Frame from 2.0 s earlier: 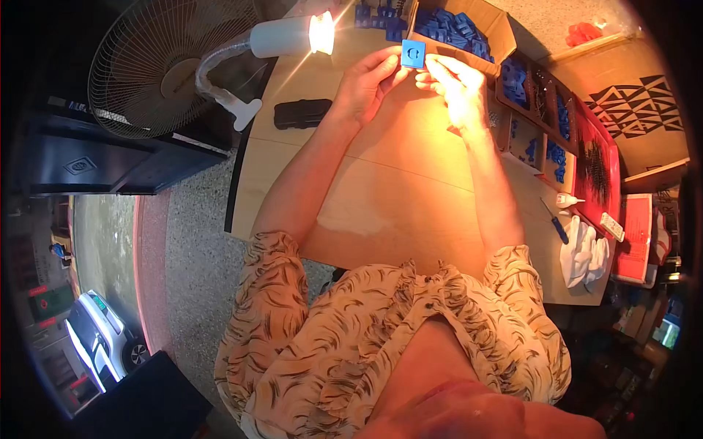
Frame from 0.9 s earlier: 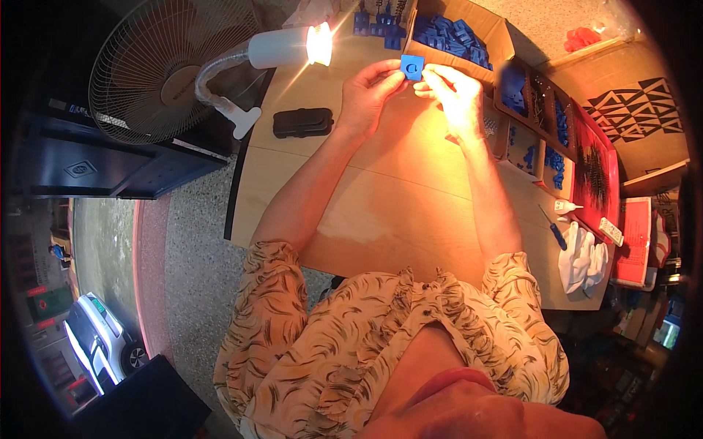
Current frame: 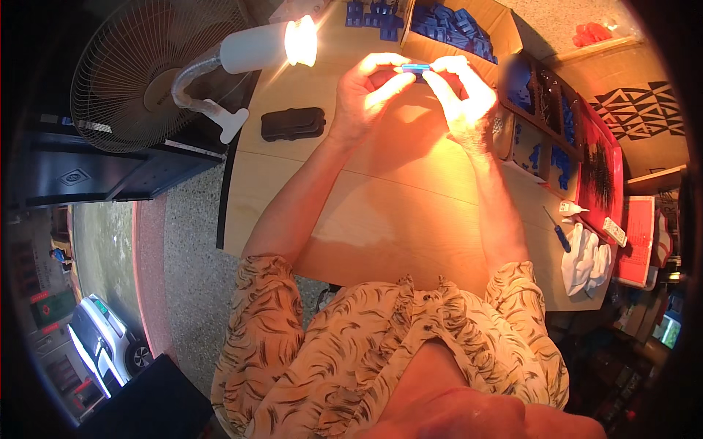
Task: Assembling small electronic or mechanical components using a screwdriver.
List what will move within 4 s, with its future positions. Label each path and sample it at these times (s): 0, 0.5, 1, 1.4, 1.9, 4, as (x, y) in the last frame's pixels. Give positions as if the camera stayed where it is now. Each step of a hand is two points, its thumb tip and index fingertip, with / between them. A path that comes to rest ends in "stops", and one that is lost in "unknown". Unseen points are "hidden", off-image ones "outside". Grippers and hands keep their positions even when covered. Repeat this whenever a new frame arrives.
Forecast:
blue square plastic base: (414, 69) (418, 76) (420, 82) (425, 79) (429, 74) (414, 164)
left hand: (407, 79)/(407, 62) (406, 83)/(409, 70) (414, 81)/(415, 68) (404, 75)/(419, 67) (406, 76)/(422, 68) (399, 84)/(412, 81)
right hand: (431, 75)/(436, 71) (432, 80)/(438, 79) (434, 76)/(435, 76) (442, 71)/(437, 74) (445, 67)/(440, 68) (421, 139)/(421, 145)

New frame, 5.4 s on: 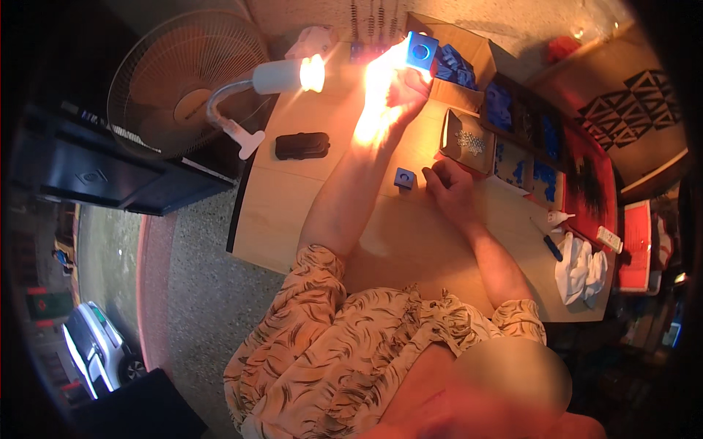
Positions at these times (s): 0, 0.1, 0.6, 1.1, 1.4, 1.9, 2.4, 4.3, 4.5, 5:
blue base with spring rod: (421, 50) (412, 47) (433, 41) (427, 51) (435, 51) (438, 55) hidden (447, 39) (471, 42) (468, 52)
left hand: (403, 44)/(414, 38) (390, 41)/(404, 33) (429, 43)/(444, 30) (423, 54)/(436, 40) (429, 52)/(436, 47) (432, 51)/(437, 51) (418, 39)/(412, 39) (432, 30)/(437, 22) (444, 17)/(466, 23) (460, 48)/(465, 44)

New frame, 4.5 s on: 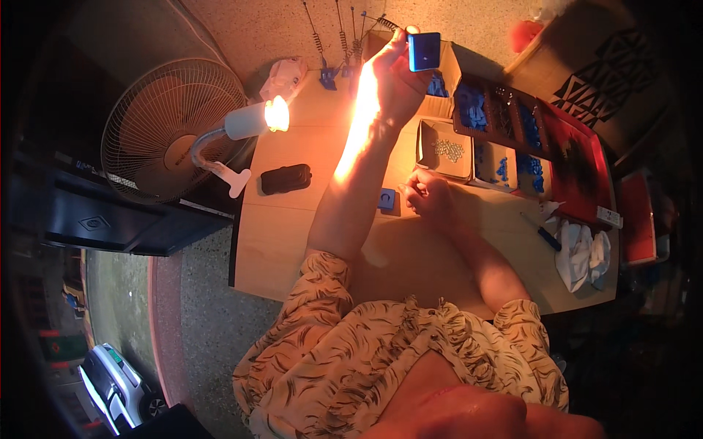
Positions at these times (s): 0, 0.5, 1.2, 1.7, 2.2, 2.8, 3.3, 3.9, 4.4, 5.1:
blue base with spring rod: (424, 50) (425, 61) (423, 64) (428, 70) (384, 62) (324, 80) hidden hidden hidden hidden
left hand: (393, 32)/(416, 33) (416, 58)/(421, 54) (417, 62)/(417, 64) (421, 69)/(424, 68) (402, 58)/(399, 60) (334, 87)/(328, 87) (324, 76)/(322, 67) (318, 80)/(310, 78) (323, 85)/(311, 80) (359, 91)/(329, 71)

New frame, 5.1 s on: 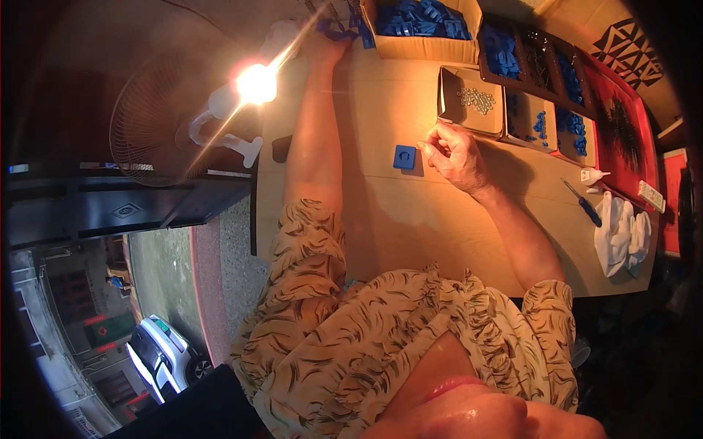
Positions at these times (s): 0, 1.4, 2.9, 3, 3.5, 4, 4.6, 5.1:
blue square plastic base: (404, 157) (404, 157) (364, 65) (360, 66) (373, 69) (378, 70) (360, 67) (356, 73)
left hand: (364, 41)/(329, 25) (346, 80)/(350, 75) (376, 61)/(393, 48) (376, 63)/(390, 46) (383, 59)/(400, 50) (390, 63)/(404, 50) (373, 60)/(388, 47) (372, 65)/(388, 49)
right hand: (423, 145)/(433, 149) (418, 147)/(426, 142) (410, 121)/(421, 106) (408, 138)/(416, 131) (408, 134)/(414, 132) stops

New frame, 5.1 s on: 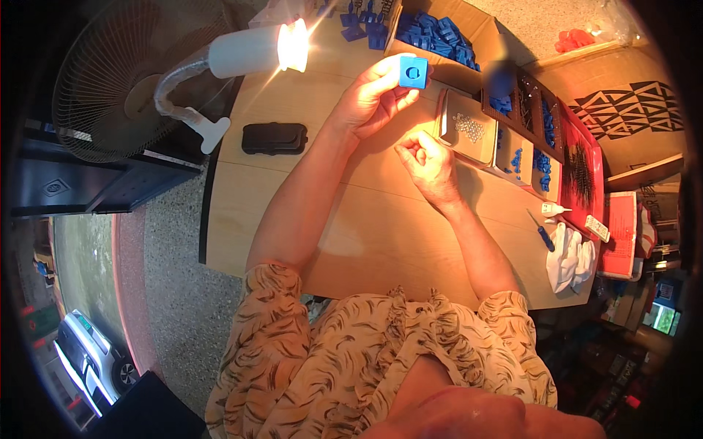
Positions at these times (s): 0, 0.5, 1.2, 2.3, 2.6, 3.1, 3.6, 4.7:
blue square plastic base: (413, 72) (430, 72) (430, 73) (430, 75) (431, 79) (430, 78) (408, 64) (458, 87)
left hand: (398, 68)/(415, 58) (414, 69)/(432, 62) (414, 69)/(431, 65) (414, 72)/(430, 64) (415, 75)/(430, 64) (411, 72)/(427, 64) (394, 62)/(408, 54) (442, 92)/(449, 85)
right hand: (399, 149)/(406, 149) (401, 152)/(407, 149) (402, 152)/(408, 150) (401, 152)/(408, 149) (400, 153)/(407, 150) (399, 153)/(407, 151) (398, 151)/(405, 149) (462, 95)/(469, 90)

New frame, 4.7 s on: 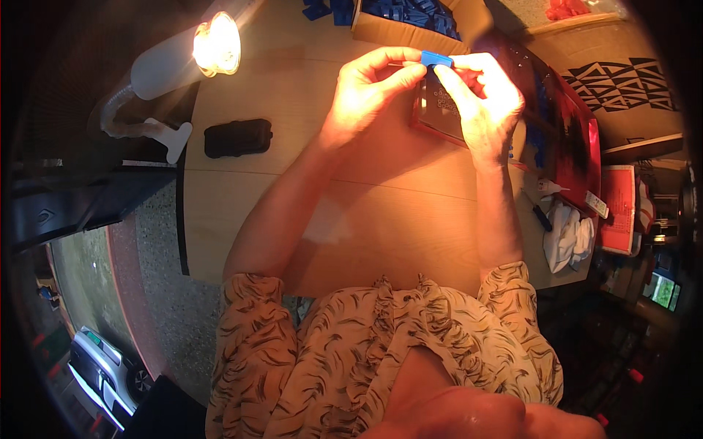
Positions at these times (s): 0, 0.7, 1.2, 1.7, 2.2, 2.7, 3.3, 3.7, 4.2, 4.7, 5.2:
blue square plastic base: (436, 61) (432, 79) (442, 82) (460, 116) (441, 139) (391, 144) (421, 178) (430, 180) (433, 188) stops
left hand: (417, 69)/(425, 60) (419, 75)/(417, 71) (424, 78)/(441, 80) (439, 109)/(455, 102) (427, 134)/(436, 127) (367, 120)/(359, 112) (418, 184)/(422, 167) (425, 191)/(430, 174) (433, 193)/(432, 179) (426, 169)/(431, 163) (432, 189)/(442, 170)
right hand: (442, 70)/(449, 65) (444, 75)/(446, 71) (459, 78)/(459, 75) (476, 111)/(473, 110) (461, 136)/(452, 135) (439, 148)/(440, 147) (439, 151)/(441, 151) (445, 150)/(447, 151) (507, 103)/(506, 98) (524, 53)/(520, 64) (553, 112)/(556, 121)

